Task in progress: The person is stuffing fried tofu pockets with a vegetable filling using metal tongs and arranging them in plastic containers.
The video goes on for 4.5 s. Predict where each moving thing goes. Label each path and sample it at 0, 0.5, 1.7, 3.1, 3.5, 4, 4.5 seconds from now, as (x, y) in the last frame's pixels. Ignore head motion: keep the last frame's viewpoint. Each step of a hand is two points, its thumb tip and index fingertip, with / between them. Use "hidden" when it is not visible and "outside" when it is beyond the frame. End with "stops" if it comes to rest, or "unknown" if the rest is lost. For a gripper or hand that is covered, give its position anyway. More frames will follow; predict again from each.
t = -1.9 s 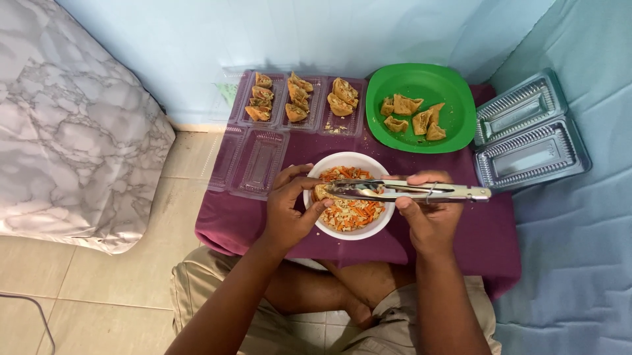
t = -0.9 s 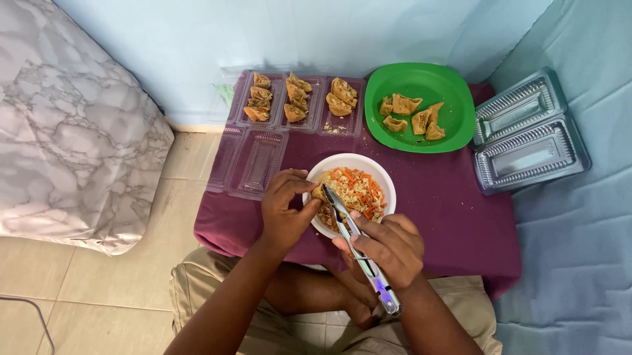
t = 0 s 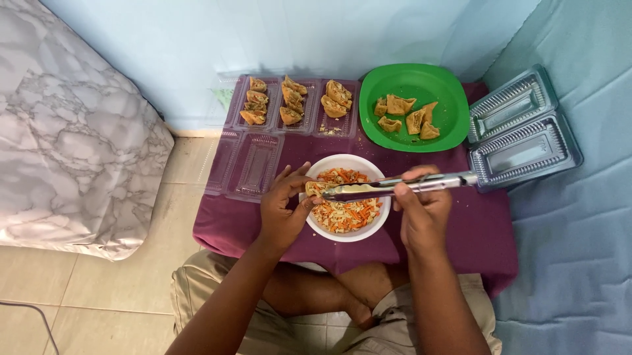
metal tongs: (399, 186) (404, 182) (356, 244) (390, 180) (396, 175) (390, 172) (392, 181)
right hand: (400, 184)/(408, 181) (402, 177)/(411, 176) (342, 239)/(349, 236) (380, 187)/(388, 167) (387, 180)/(399, 159) (413, 163)/(446, 141) (414, 170)/(449, 159)

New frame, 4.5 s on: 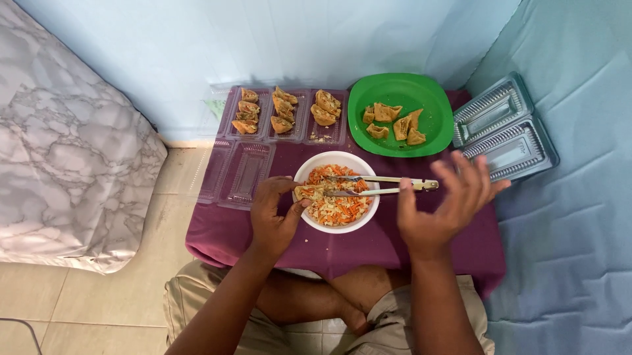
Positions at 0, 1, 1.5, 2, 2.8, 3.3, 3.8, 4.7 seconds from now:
stuffed fried tofu pocket: (309, 193) (321, 203) (320, 204) (319, 202) (321, 201) (322, 200) (322, 200) (316, 199)
left hand: (309, 199)/(298, 186) (319, 209)/(314, 192) (318, 209)/(313, 193) (317, 209)/(312, 192) (317, 207)/(313, 189) (317, 208)/(311, 191) (320, 211)/(312, 189) (314, 204)/(307, 194)
right hand: (400, 175)/(432, 164) (328, 211)/(334, 194) (328, 212)/(335, 192) (330, 210)/(335, 192) (331, 207)/(336, 194) (334, 206)/(336, 190) stops

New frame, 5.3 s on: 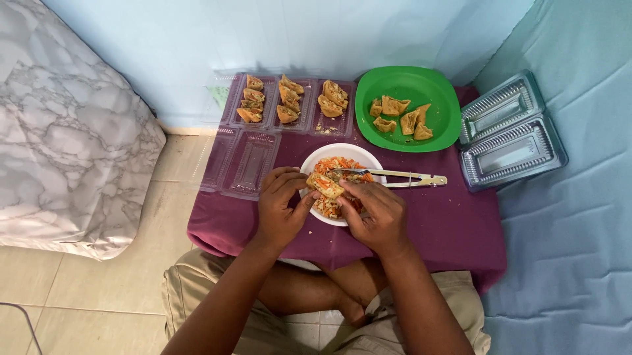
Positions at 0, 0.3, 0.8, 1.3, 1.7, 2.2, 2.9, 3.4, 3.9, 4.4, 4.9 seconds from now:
left hand: (320, 190)/(311, 184) (322, 193)/(311, 186) (329, 199)/(312, 183) (327, 200)/(314, 179) (331, 205)/(311, 182) (330, 203)/(310, 181) (331, 205)/(312, 185) (329, 202)/(308, 183) (330, 205)/(310, 184) (320, 202)/(323, 185) (318, 199)/(321, 187)
right hand: (341, 196)/(340, 183) (340, 196)/(339, 185) (340, 197)/(338, 190) (339, 199)/(334, 192) (339, 199)/(333, 195) (340, 199)/(337, 195) (340, 201)/(338, 200) stops

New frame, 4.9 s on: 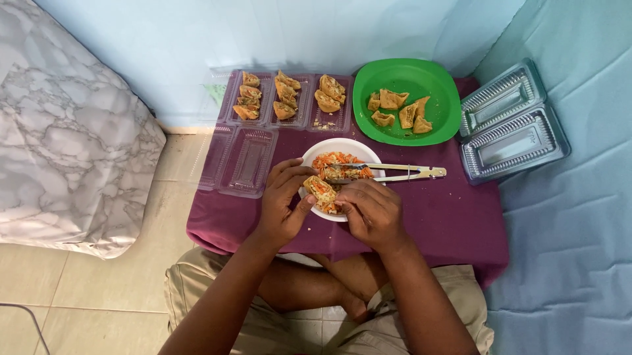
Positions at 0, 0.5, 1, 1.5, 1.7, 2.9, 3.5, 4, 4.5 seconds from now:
left hand: (315, 195)/(318, 182) (314, 193)/(316, 186) (318, 194)/(315, 189) (317, 194)/(314, 188) (320, 195)/(316, 189) (323, 197)/(319, 187) (329, 200)/(315, 185) (325, 192)/(313, 180) (324, 194)/(316, 179)
right hand: (341, 195)/(337, 198) (335, 198)/(338, 200) (339, 196)/(337, 199) (333, 198)/(336, 200) (335, 197)/(336, 201) (338, 195)/(336, 197) (339, 194)/(338, 194) (344, 190)/(345, 184) (339, 189)/(342, 174)

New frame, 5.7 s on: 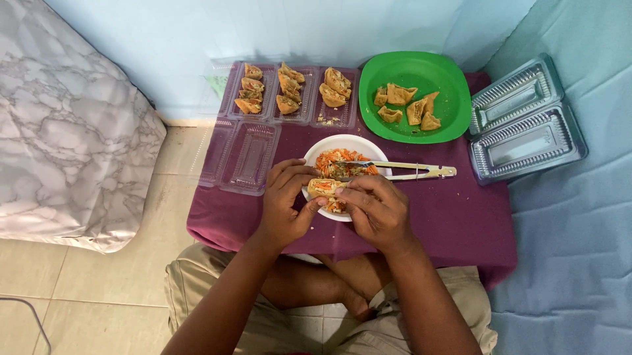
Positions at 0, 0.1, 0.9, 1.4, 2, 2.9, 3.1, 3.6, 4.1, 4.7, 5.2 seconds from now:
metal tongs: (395, 171) (395, 171) (395, 171) (395, 171) (395, 171) (395, 171) (395, 171) (395, 171) (384, 178) (388, 172) (390, 154)
stuffed fried tofu pocket: (326, 188) (326, 188) (326, 189) (325, 189) (325, 189) (326, 195) (328, 198) (326, 199) (308, 192) (307, 129) (307, 144)
left hand: (329, 198)/(320, 184) (329, 198)/(320, 184) (328, 198)/(319, 184) (328, 197)/(319, 183) (327, 198)/(320, 185) (315, 204)/(317, 189) (310, 203)/(317, 189) (310, 206)/(316, 192) (289, 202)/(299, 187) (290, 139)/(301, 124) (294, 150)/(306, 138)
right hand: (346, 192)/(340, 193) (346, 193)/(339, 194) (347, 190)/(338, 194) (344, 192)/(338, 193) (346, 193)/(341, 193) (347, 196)/(340, 200) (349, 200)/(341, 205) (342, 205)/(341, 202) (392, 190)/(427, 191) (385, 184)/(429, 138) (363, 165)/(379, 144)

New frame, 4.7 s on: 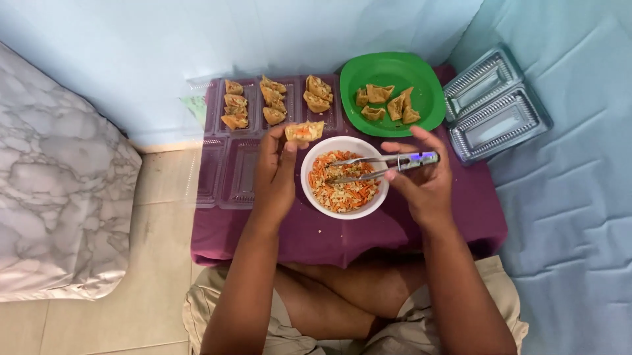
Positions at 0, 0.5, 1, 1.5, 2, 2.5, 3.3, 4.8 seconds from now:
metal tongs: (380, 167) (380, 150) (418, 155) (385, 170) (440, 152) (423, 157) (421, 156) (408, 159)
stuffed fried tofu pocket: (304, 131) (306, 146) (301, 149) (304, 154) (318, 158) (326, 167) stops
left hand: (290, 142)/(297, 128) (295, 152)/(303, 141) (290, 157)/(293, 144) (295, 162)/(297, 150) (312, 169)/(304, 154) (321, 175)/(315, 160) (318, 177)/(313, 158) (319, 170)/(322, 151)
right hand: (383, 176)/(416, 128) (359, 161)/(371, 139) (407, 159)/(429, 138) (367, 175)/(380, 160) (442, 154)/(460, 135) (422, 159)/(441, 139) (433, 147)/(449, 139) (410, 143)/(429, 145)

